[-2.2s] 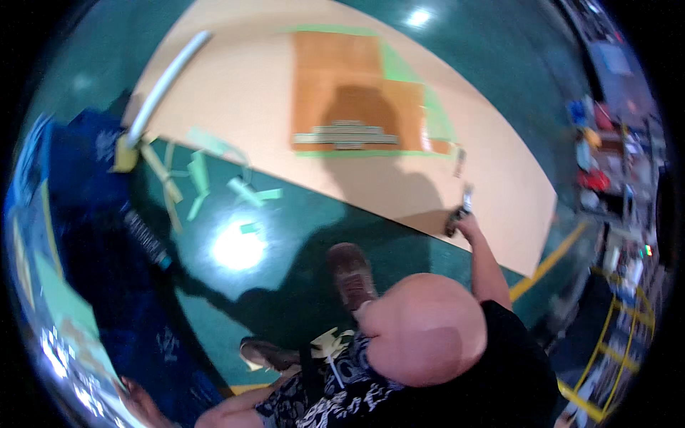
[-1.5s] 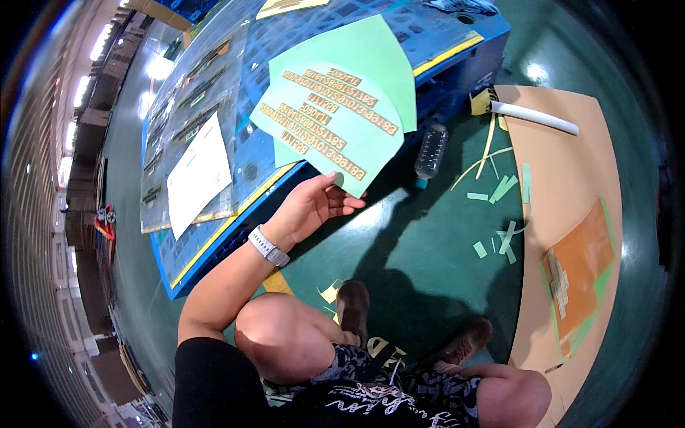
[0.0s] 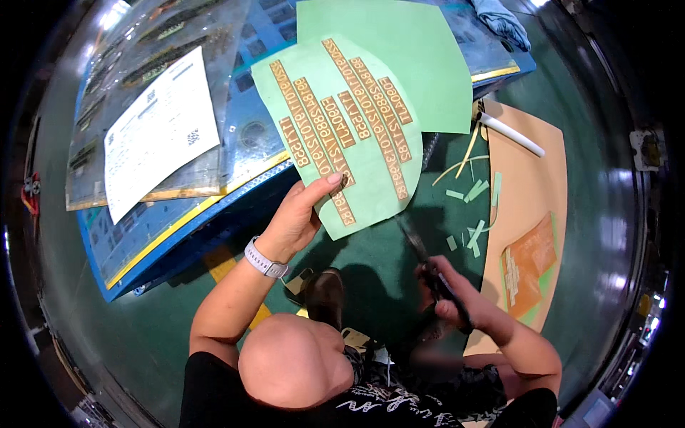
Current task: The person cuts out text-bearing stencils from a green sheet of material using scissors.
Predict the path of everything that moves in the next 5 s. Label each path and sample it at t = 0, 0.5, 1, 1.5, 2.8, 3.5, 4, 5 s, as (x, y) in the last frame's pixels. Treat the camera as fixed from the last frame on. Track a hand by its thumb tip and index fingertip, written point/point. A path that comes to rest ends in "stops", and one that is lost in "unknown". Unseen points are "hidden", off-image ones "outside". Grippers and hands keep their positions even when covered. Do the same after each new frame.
black-handled scissors: (430, 273) (405, 285) (400, 290) (445, 290) (422, 273) (420, 277) (419, 271) (414, 279)
light green sheet with orange lettering: (337, 134) (344, 143) (344, 146) (362, 150) (348, 149) stops
left hand: (335, 175)/(349, 169) (342, 177)/(350, 166) (339, 179)/(349, 171) (430, 209)/(437, 213) (417, 203)/(423, 203) (417, 202)/(423, 202) (417, 202)/(421, 197) (407, 211)/(412, 201)
right hand: (435, 308)/(421, 270) (408, 314)/(396, 277) (404, 326)/(393, 284) (452, 315)/(426, 272) (418, 296)/(409, 266) (412, 287)/(405, 273) (407, 282)/(406, 271) (405, 293)/(398, 271)

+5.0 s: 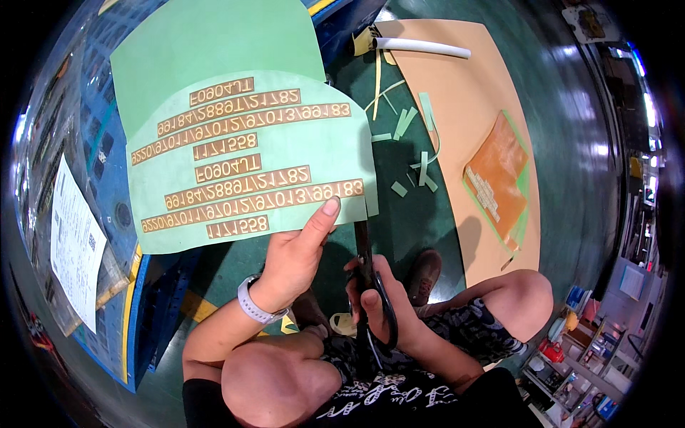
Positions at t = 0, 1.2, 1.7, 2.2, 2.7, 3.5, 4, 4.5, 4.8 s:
black-handled scissors: (368, 271) (374, 255) (372, 251) (377, 243) (383, 240) (377, 237) (378, 242) (382, 287) (375, 287)
light green sheet with orange lettering: (246, 158) (247, 161) (247, 161) (247, 164) (249, 166) (247, 163) (246, 164) (206, 184) (199, 188)
left hand: (326, 205)/(330, 188) (333, 212)/(337, 199) (332, 211)/(338, 203) (336, 212)/(341, 206) (342, 219)/(350, 198) (284, 193)/(307, 178) (283, 196)/(310, 186) (223, 234)/(230, 200) (212, 237)/(225, 204)
right hand: (361, 296)/(352, 265) (368, 280)/(357, 252) (358, 274)/(359, 246) (369, 263)/(362, 243) (369, 251)/(364, 238) (365, 240)/(350, 227) (360, 239)/(352, 227) (398, 321)/(376, 292) (385, 330)/(373, 292)

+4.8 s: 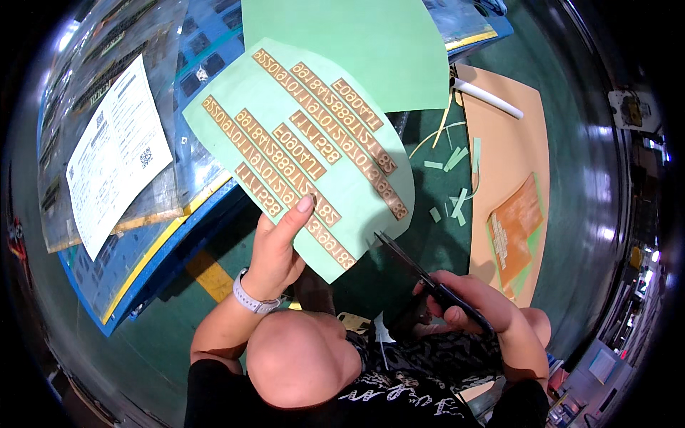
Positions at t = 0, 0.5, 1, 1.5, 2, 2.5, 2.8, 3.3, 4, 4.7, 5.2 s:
black-handled scissors: (431, 284) (431, 283) (417, 278) (424, 277) (426, 273) (429, 271) (422, 265) (422, 256) (417, 244) (406, 233) (406, 232)
light green sheet with orange lettering: (305, 150) (306, 151) (312, 152) (319, 149) (317, 147) (318, 148) (317, 146) (318, 144) (314, 149) (311, 147) (310, 145)
left hand: (307, 199)/(319, 175) (306, 193)/(321, 171) (310, 191)/(318, 170) (317, 190)/(326, 166) (315, 188)/(326, 165) (330, 194)/(333, 168) (333, 195)/(334, 168) (337, 195)/(336, 167) (342, 199)/(340, 169) unknown
right hand: (439, 319)/(422, 290) (436, 315)/(419, 288) (412, 311)/(402, 275) (422, 314)/(411, 271) (429, 313)/(412, 271) (420, 302)/(417, 276) (419, 296)/(414, 273) (416, 284)/(416, 266) (405, 270)/(407, 251) (388, 256)/(391, 236) (388, 258)/(392, 235)

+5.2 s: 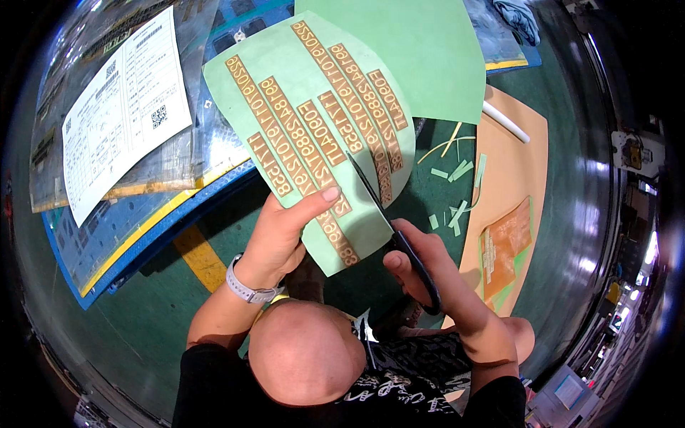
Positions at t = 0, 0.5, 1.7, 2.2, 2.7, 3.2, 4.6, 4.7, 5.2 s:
black-handled scissors: (397, 235) (396, 228) (389, 214) (402, 218) (530, 274) (525, 291) (450, 369) (455, 362) (443, 359)
light green sheet with orange lettering: (312, 134) (315, 138) (319, 141) (324, 138) (536, 184) (539, 255) (467, 342) (471, 336) (454, 337)
left hand: (332, 189)/(336, 161) (317, 164)/(324, 145) (329, 180)/(332, 153) (339, 189)/(343, 157) (535, 215)/(526, 167) (544, 256)/(540, 239) (473, 343)/(468, 339) (478, 337)/(472, 334) (462, 340)/(455, 335)
right hand: (376, 259)/(382, 237) (390, 249)/(380, 237) (378, 230)/(374, 212) (387, 244)/(389, 224) (538, 266)/(505, 255) (523, 299)/(518, 296) (459, 370)/(443, 357) (465, 361)/(449, 349) (452, 358)/(436, 347)

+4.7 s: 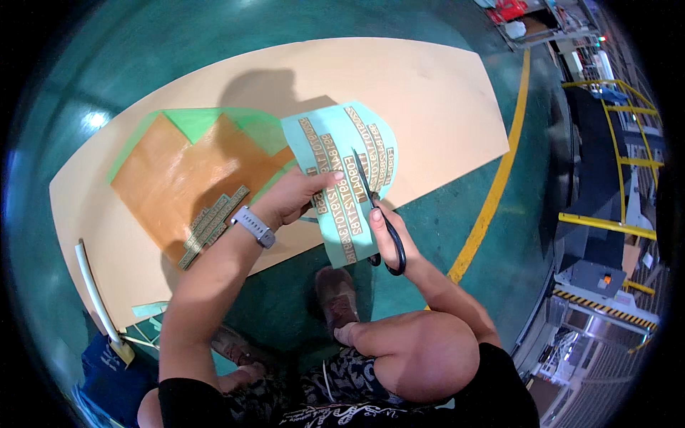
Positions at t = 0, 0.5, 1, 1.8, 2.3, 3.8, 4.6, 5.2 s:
black-handled scissors: (377, 210) (376, 212) (365, 213) (363, 206) (373, 187) (372, 164) (397, 152) (377, 147)
light green sheet with orange lettering: (342, 179) (347, 194) (339, 204) (338, 199) (347, 193) (320, 216) (324, 170) (320, 191)
left hand: (341, 176)/(346, 166) (350, 189)/(351, 181) (344, 201)/(346, 195) (345, 199)/(348, 194) (356, 194)/(359, 189) (331, 225)/(335, 208) (273, 191)/(275, 186) (279, 230)/(283, 228)
right hand: (371, 208)/(359, 211) (373, 206)/(361, 215) (365, 204)/(346, 215) (361, 195)/(352, 211) (373, 178)/(358, 185) (355, 163)/(351, 159) (382, 149)/(386, 140) (365, 153)/(366, 144)

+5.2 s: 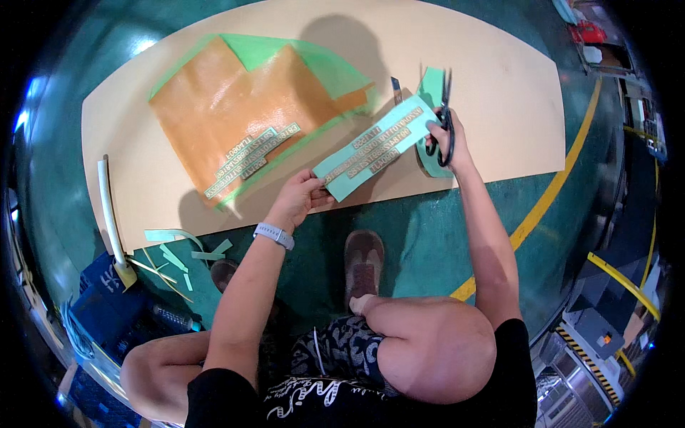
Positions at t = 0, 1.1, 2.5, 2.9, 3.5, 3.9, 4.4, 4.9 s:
black-handled scissors: (444, 120) (390, 205) (378, 205) stops
light green sheet with orange lettering: (376, 148) (353, 148) stops
left hand: (324, 176)/(329, 176) (310, 167)/(312, 164) (321, 168)/(325, 162) stops
right hand: (431, 122)/(433, 114) (381, 210)/(385, 216) (370, 204)/(373, 216) (373, 201)/(368, 212) (373, 201)/(369, 211) (373, 202)/(370, 212) stops

